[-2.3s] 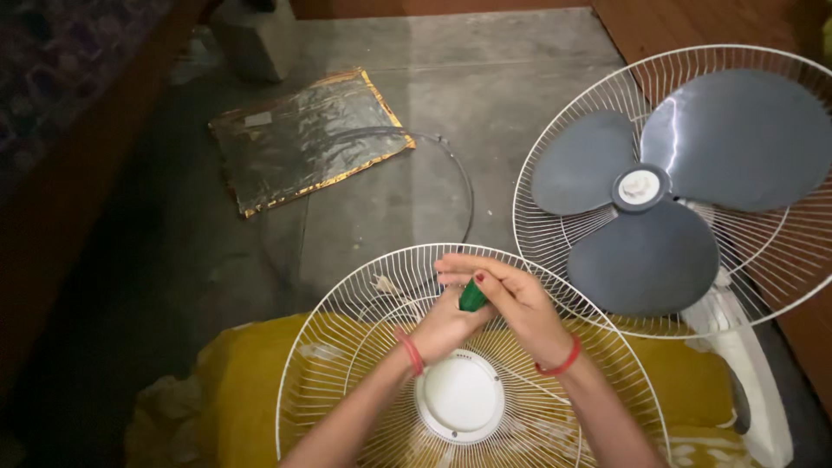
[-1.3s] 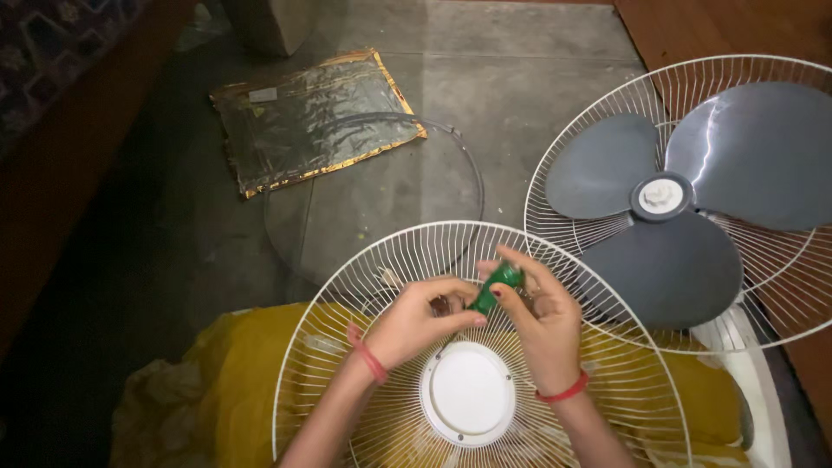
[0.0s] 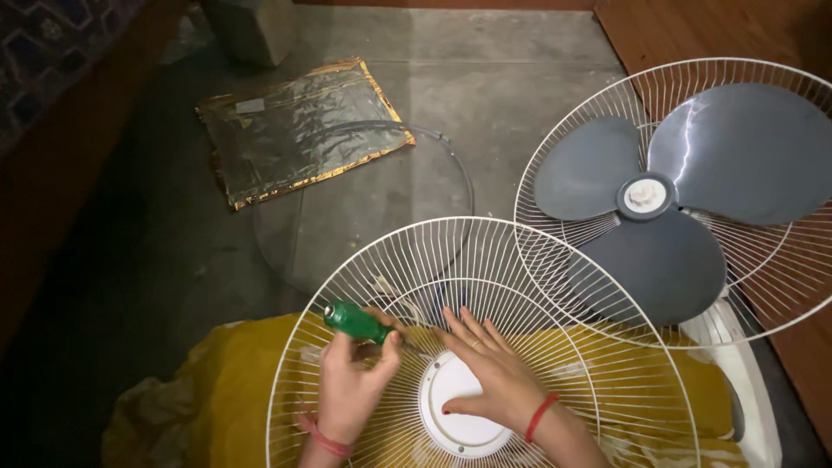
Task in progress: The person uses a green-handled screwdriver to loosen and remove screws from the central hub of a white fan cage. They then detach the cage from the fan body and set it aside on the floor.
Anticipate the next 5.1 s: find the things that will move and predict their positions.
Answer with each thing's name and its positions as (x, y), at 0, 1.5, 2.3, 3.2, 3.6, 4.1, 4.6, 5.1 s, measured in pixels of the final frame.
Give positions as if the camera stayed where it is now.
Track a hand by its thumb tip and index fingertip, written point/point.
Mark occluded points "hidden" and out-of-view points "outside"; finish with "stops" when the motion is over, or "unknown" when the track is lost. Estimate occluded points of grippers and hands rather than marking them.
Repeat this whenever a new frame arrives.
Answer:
green-handled screwdriver: (377, 331) (441, 313) (448, 304) (446, 303) (452, 305) (448, 306) (449, 304) (333, 306)
left hand: (395, 338)/(388, 320) (453, 327)/(440, 308) (455, 320)/(445, 304) (456, 317)/(448, 309) (459, 321)/(448, 314) (452, 320)/(448, 308) (449, 327)/(445, 317) (347, 308)/(358, 308)
right hand: (447, 412)/(437, 330) (488, 306)/(470, 264) (459, 287)/(445, 250) (449, 290)/(446, 258) (460, 282)/(452, 243) (449, 284)/(444, 254) (438, 288)/(453, 263) (518, 292)/(504, 260)

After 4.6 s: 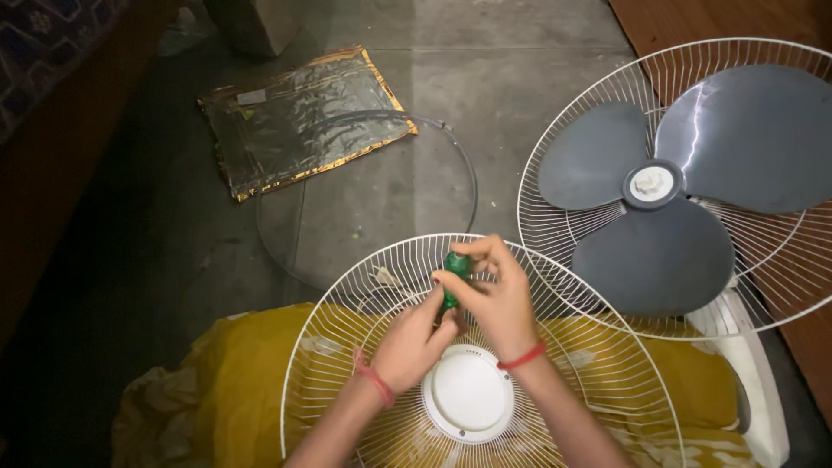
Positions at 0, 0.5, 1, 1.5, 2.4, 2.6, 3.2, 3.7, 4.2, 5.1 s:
green-handled screwdriver: (451, 295) (336, 298) (357, 340) (359, 359) (371, 346) (369, 330) (406, 313) (392, 317) (408, 318) (470, 281)
white wire fan cage with round hub: (468, 393) (478, 386) (480, 388) (479, 387) (480, 390) (479, 389) (485, 387) (488, 381) (487, 383) (489, 395)
left hand: (451, 318)/(448, 308) (349, 299)/(360, 299) (390, 327)/(386, 334) (392, 331)/(383, 362) (408, 327)/(408, 335) (407, 313)/(406, 332) (450, 311)/(443, 322) (436, 312)/(432, 321) (452, 318)/(448, 325) (493, 289)/(478, 317)
right hand: (439, 279)/(454, 254) (519, 283)/(506, 251) (527, 277)/(511, 252) (515, 278)/(509, 250) (514, 280)/(503, 257) (515, 281)/(502, 257) (517, 276)/(506, 254) (518, 281)/(505, 257) (517, 279)/(506, 257) (478, 260)/(462, 225)

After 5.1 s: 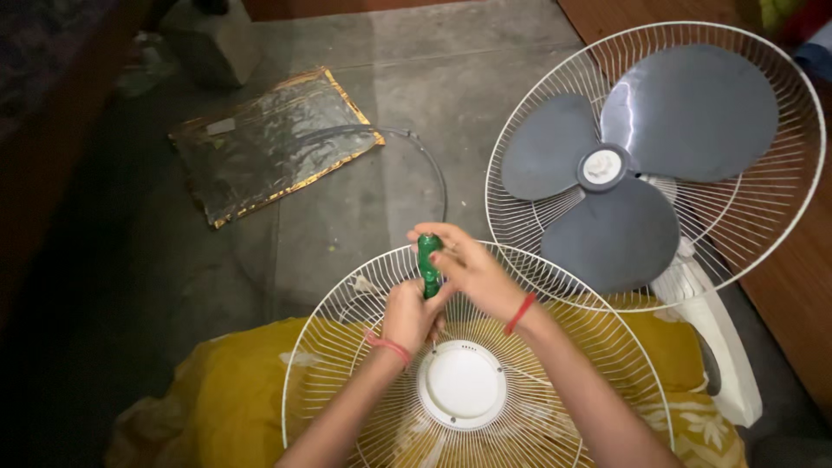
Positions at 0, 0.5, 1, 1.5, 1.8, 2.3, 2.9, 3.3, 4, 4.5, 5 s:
green-handled screwdriver: (430, 279) (431, 282) (436, 281) (441, 274) (434, 279) (430, 288) (417, 294) (430, 317) (417, 258) (404, 274) (405, 278)
left hand: (454, 285)/(444, 313) (451, 286)/(445, 317) (453, 290)/(449, 309) (452, 283)/(450, 289) (447, 283)/(456, 292) (424, 265)/(419, 243) (413, 256)/(410, 245) (421, 235)/(429, 242) (425, 247)/(417, 243) (406, 261)/(406, 257) (409, 265)/(406, 264)
right hand: (433, 258)/(416, 228) (424, 256)/(412, 241) (426, 263)/(424, 240) (434, 259)/(427, 240) (440, 259)/(425, 239) (424, 269)/(431, 252) (430, 278)/(416, 265) (436, 287)/(437, 275) (445, 279)/(441, 253) (461, 291)/(447, 274) (463, 293)/(449, 279)

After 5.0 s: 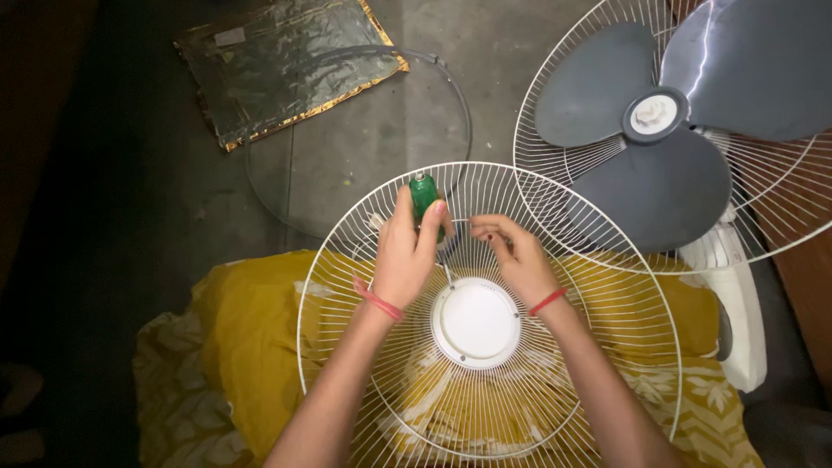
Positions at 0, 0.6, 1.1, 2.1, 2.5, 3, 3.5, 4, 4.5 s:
green-handled screwdriver: (432, 217) (431, 219) (431, 218) (435, 223) (437, 225) (437, 218) (470, 221) (460, 222) (465, 234)
left hand: (438, 204)/(433, 202) (450, 208)/(427, 202) (448, 208)/(429, 203) (456, 213)/(430, 197) (459, 219)/(432, 204) (452, 202)/(437, 196) (484, 220)/(478, 184) (469, 224)/(468, 202) (440, 210)/(437, 178)
right hand: (489, 237)/(474, 221) (490, 239)/(473, 223) (491, 239)/(473, 224) (492, 238)/(475, 223) (492, 238)/(475, 223) (492, 238)/(476, 221) (493, 210)/(480, 173) (459, 208)/(446, 183) (459, 205)/(458, 180)

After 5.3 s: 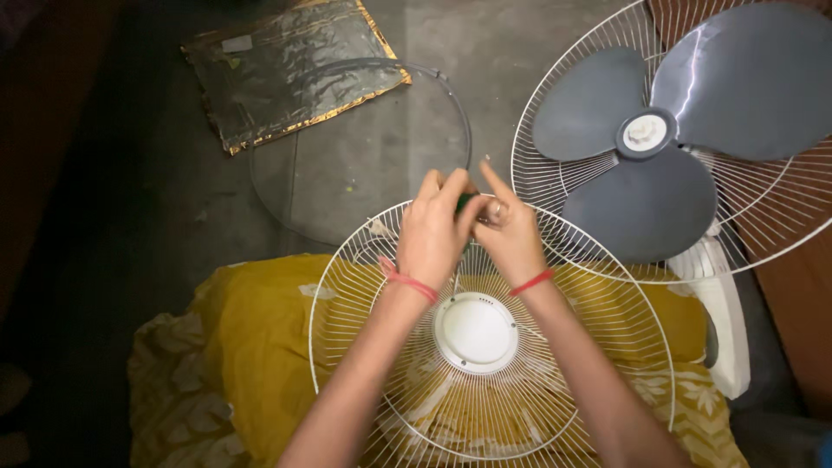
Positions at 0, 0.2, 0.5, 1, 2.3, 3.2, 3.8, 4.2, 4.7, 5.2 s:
green-handled screwdriver: (462, 221) (465, 236) (466, 229) (462, 230) (442, 206) (447, 213) (450, 215) (460, 216) (477, 222) (473, 220)
left hand: (482, 198)/(468, 189) (479, 196)/(474, 185) (475, 199)/(472, 186) (465, 199)/(469, 183) (448, 220)/(426, 155) (458, 227)/(435, 164) (461, 229)/(440, 165) (470, 229)/(457, 165) (477, 236)/(484, 170) (479, 229)/(472, 183)
right hand: (467, 218)/(482, 163) (472, 224)/(465, 191) (470, 230)/(459, 203) (464, 231)/(457, 202) unknown

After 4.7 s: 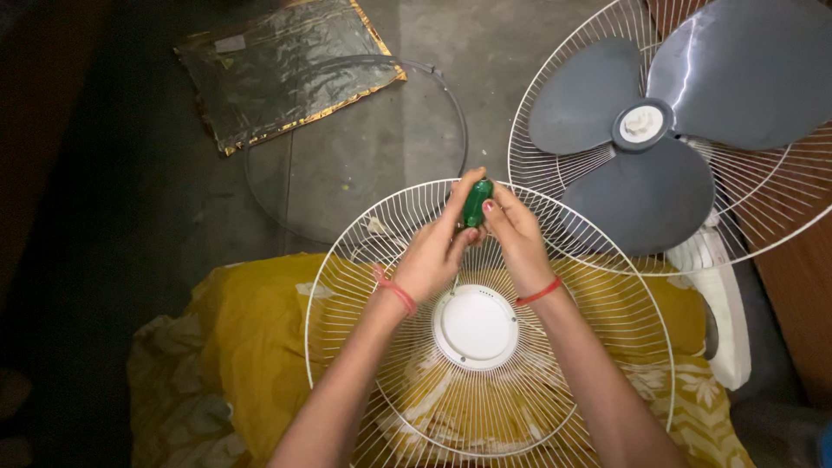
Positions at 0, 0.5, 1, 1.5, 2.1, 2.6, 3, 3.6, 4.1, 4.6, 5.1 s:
green-handled screwdriver: (471, 221) (467, 219) (422, 214) (422, 210) (444, 221) (467, 224) (473, 229) stops
left hand: (471, 235)/(475, 169) (472, 228)/(465, 182) (437, 218)/(437, 199) (433, 216)/(436, 203) (455, 229)/(455, 220) (477, 235)/(474, 204) (479, 243)/(484, 218) (479, 242)/(478, 216) (475, 247)/(478, 222) (477, 247)/(484, 222) (478, 249)/(478, 245)
right hand: (486, 203)/(472, 180) (479, 221)/(477, 188) (513, 203)/(507, 178) (533, 198)/(520, 180) (534, 199)/(522, 181) (497, 205)/(478, 181) (481, 209)/(470, 179) (479, 207)/(465, 180) (474, 213)/(466, 190) (471, 212)/(471, 189) (465, 213)/(484, 189)

